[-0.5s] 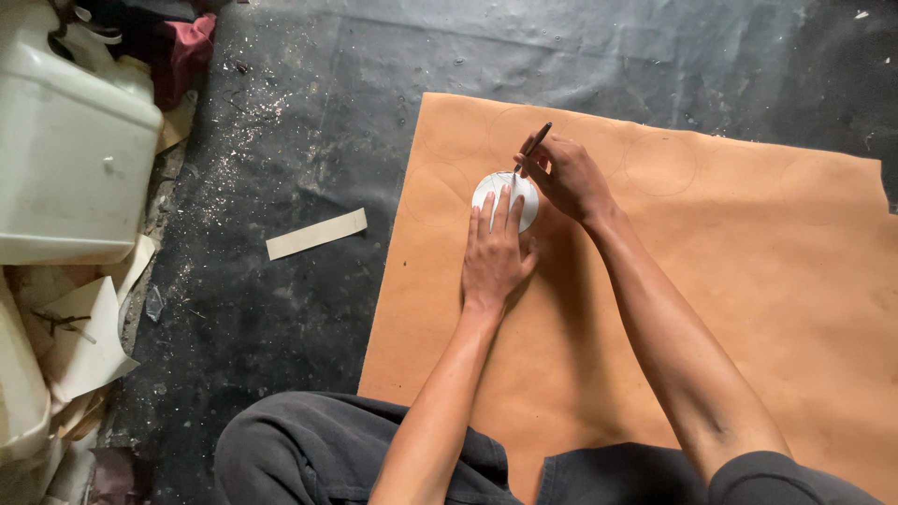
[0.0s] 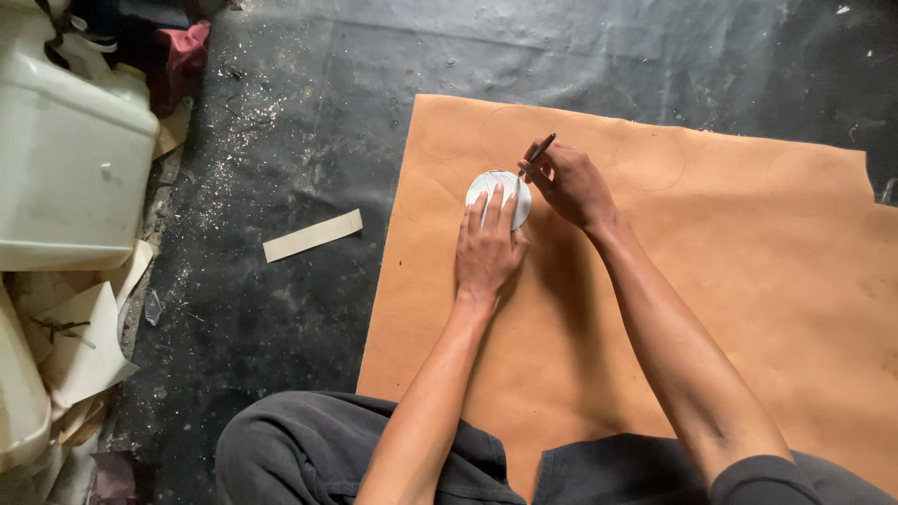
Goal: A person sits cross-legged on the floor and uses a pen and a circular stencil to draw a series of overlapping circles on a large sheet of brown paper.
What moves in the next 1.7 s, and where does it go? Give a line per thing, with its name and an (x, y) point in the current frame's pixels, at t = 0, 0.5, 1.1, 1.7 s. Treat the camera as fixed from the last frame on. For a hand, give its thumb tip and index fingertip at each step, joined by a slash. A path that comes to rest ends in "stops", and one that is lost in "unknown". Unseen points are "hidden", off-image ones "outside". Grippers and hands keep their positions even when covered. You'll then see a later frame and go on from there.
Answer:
dark pen: (536, 154) (546, 180) (515, 213) (494, 212)
left hand: (518, 239)/(514, 201) (512, 217)/(507, 213) (500, 223)/(507, 217) (491, 201)/(512, 211)
right hand: (527, 176)/(529, 176) (538, 202)/(544, 204) (510, 233)/(519, 233) (480, 233)/(487, 230)

